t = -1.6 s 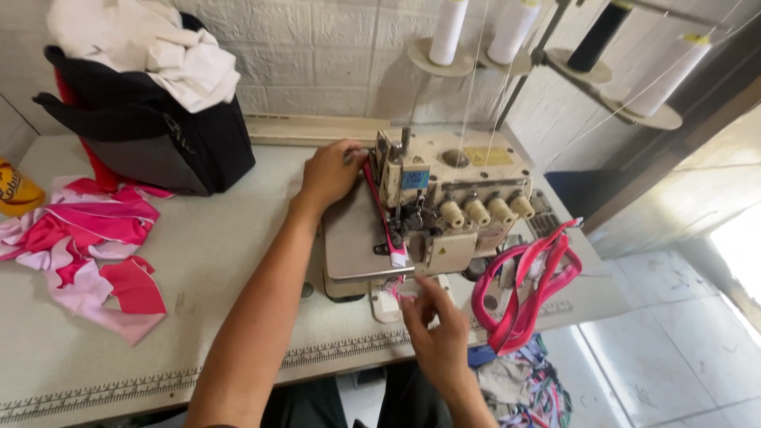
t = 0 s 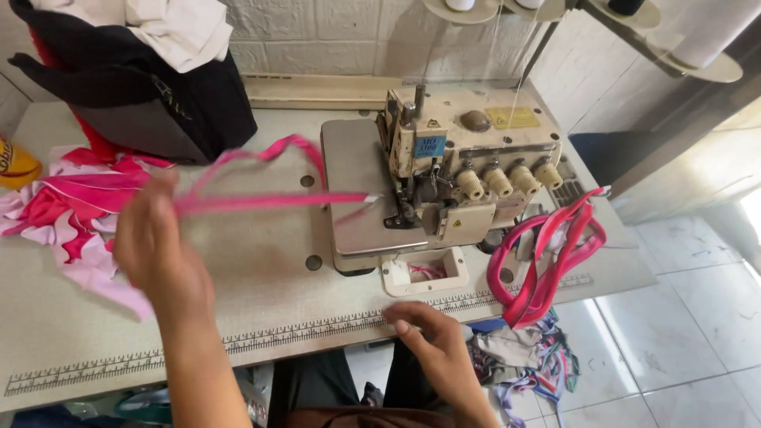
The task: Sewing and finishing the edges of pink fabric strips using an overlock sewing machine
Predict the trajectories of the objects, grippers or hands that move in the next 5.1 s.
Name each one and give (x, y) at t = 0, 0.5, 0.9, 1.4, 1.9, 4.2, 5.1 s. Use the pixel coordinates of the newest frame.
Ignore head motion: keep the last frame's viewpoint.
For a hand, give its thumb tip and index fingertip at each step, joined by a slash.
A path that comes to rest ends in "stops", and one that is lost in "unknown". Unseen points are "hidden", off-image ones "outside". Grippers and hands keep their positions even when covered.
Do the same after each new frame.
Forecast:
magenta-pink fabric strip: (214, 200) (496, 287) (408, 385) (404, 405) (390, 295) hidden (535, 233)
pile of pink and pale pink fabric pieces: (77, 214) (77, 214) (77, 214) (77, 214) (77, 214) (40, 223) (95, 237)
right hand: (397, 322)/(388, 314) (529, 241)/(520, 234) unknown

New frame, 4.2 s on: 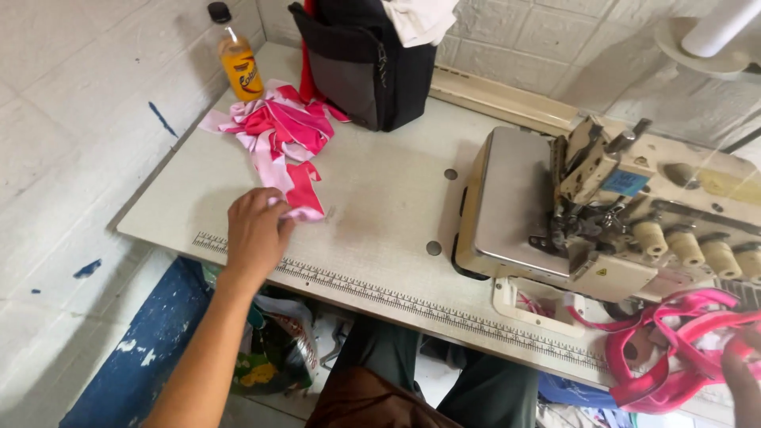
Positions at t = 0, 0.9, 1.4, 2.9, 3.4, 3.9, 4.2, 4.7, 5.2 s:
coral and pale pink fabric strip: hidden (274, 197) (516, 406) (462, 419) (543, 336) (536, 346) (530, 367) (535, 361) (517, 344)
pile of pink and pale pink fabric pieces: (281, 137) (288, 161) (266, 155) stops
left hand: (300, 224)/(299, 210) (283, 192)/(290, 176) (474, 427)/(482, 411) (459, 416)/(464, 413) (531, 320)/(544, 300) (536, 325)/(550, 320) (533, 341)/(551, 334) (510, 339)/(540, 341) (504, 334)/(502, 329)

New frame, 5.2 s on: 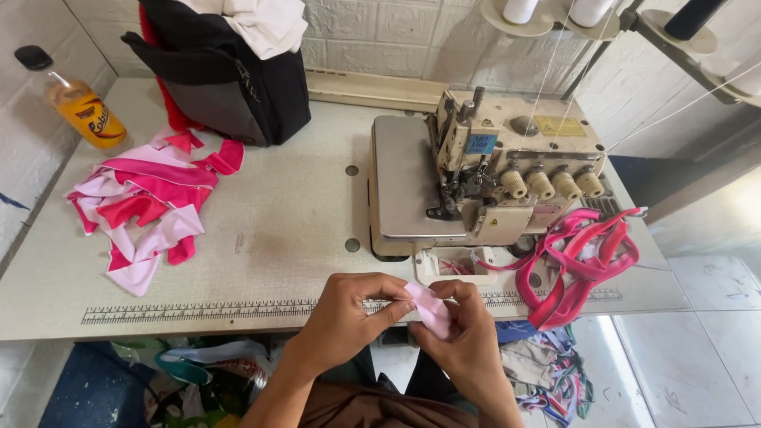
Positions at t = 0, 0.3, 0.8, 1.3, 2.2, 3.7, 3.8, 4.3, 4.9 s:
coral and pale pink fabric strip: (430, 309) (416, 302) (406, 306) (410, 310) (454, 267) (453, 265) (455, 265) (454, 267) (456, 291)
left hand: (413, 305)/(412, 301) (406, 295)/(403, 292) (407, 301)/(383, 225) (400, 291)/(393, 250) (448, 227)/(443, 224) (449, 221)/(440, 215) (448, 220)/(440, 215) (440, 211)/(439, 211) (443, 306)/(439, 283)
right hand: (413, 328)/(435, 301) (417, 315)/(419, 321) (396, 313)/(427, 251) (408, 294)/(399, 292) (458, 261)/(444, 270) (457, 259)/(446, 260) (457, 258)/(446, 260) (454, 265)/(443, 268) (451, 321)/(449, 330)

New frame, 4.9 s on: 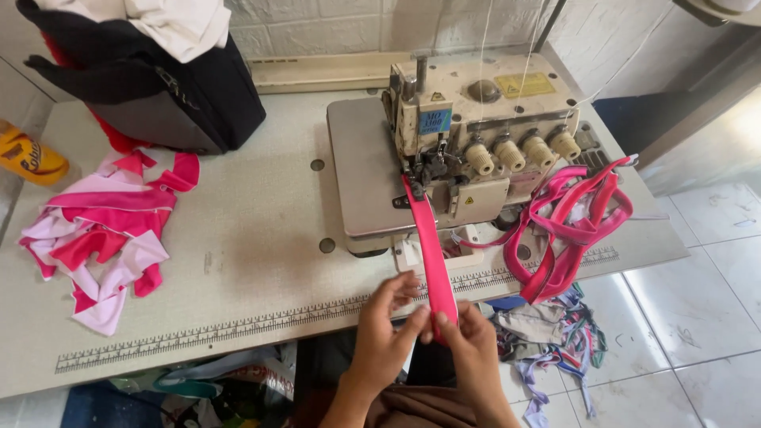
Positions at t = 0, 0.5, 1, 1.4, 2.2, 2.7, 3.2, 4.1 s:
coral and pale pink fabric strip: (438, 283) (414, 300) (423, 295) (431, 289) (434, 275) (426, 249) stops
left hand: (423, 304)/(417, 279) (418, 310)/(413, 280) (435, 334)/(422, 303) (447, 335)/(429, 310) (415, 336)/(416, 322) (408, 349)/(409, 344) (432, 299)/(421, 275) (436, 319)/(433, 309)
right hand: (437, 315)/(436, 323) (431, 398)/(433, 362) (428, 304)/(417, 300) (429, 305)/(429, 325) (434, 287)/(426, 305) (425, 241)/(417, 259) (427, 239)/(424, 262) (442, 292)/(434, 306)

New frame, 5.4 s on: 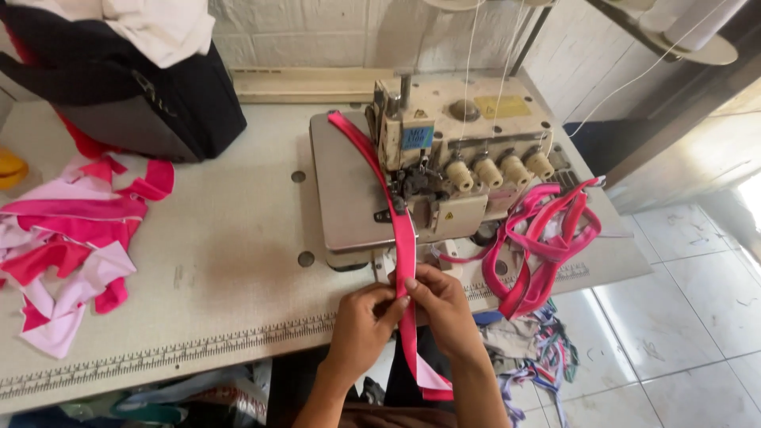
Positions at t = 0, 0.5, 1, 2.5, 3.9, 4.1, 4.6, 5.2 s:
coral and pale pink fabric strip: (405, 244) (405, 230) (403, 229) (407, 229) (405, 226) stops
left hand: (408, 298)/(404, 309) (410, 305)/(411, 317) (406, 306)/(403, 316) (380, 275)/(388, 278) (415, 298)/(421, 299) (418, 310)/(421, 311) (419, 322)/(412, 326) (406, 298)/(411, 309)
right hand: (406, 281)/(399, 279) (407, 291)/(405, 296) (408, 291)/(398, 294) (418, 290)/(419, 304) (407, 286)/(398, 287) (409, 290)/(404, 296) (415, 295)/(407, 305) (422, 281)/(416, 294)

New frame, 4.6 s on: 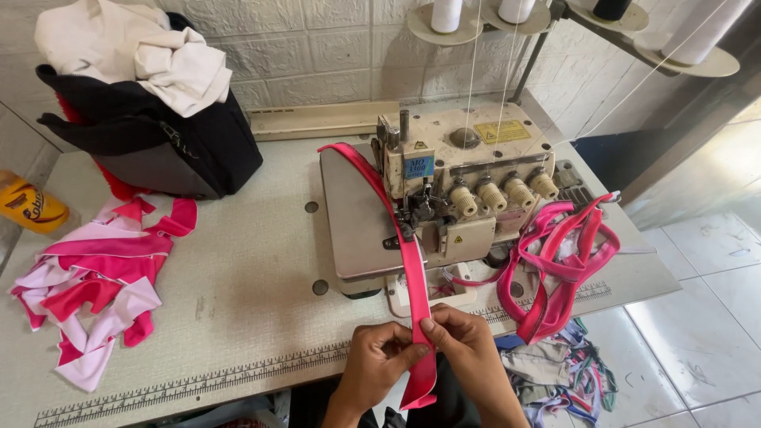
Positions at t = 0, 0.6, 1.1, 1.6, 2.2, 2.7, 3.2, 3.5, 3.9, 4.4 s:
left hand: (430, 349)/(422, 353) (414, 325)/(420, 336) (423, 322)/(418, 318) (418, 320)/(413, 309) (417, 341)/(419, 360) (417, 363)/(422, 366) (419, 370)/(430, 384) (432, 377)/(432, 380) (378, 340)/(384, 337) (368, 337)/(372, 335)
right hand: (423, 321)/(416, 332) (429, 307)/(424, 320) (416, 273)/(414, 284) (511, 364)/(444, 281) (447, 317)/(426, 304) (425, 331)/(419, 320) (417, 320)/(414, 329) (422, 325)/(422, 343) (429, 323)/(423, 338) (423, 294)/(421, 309)

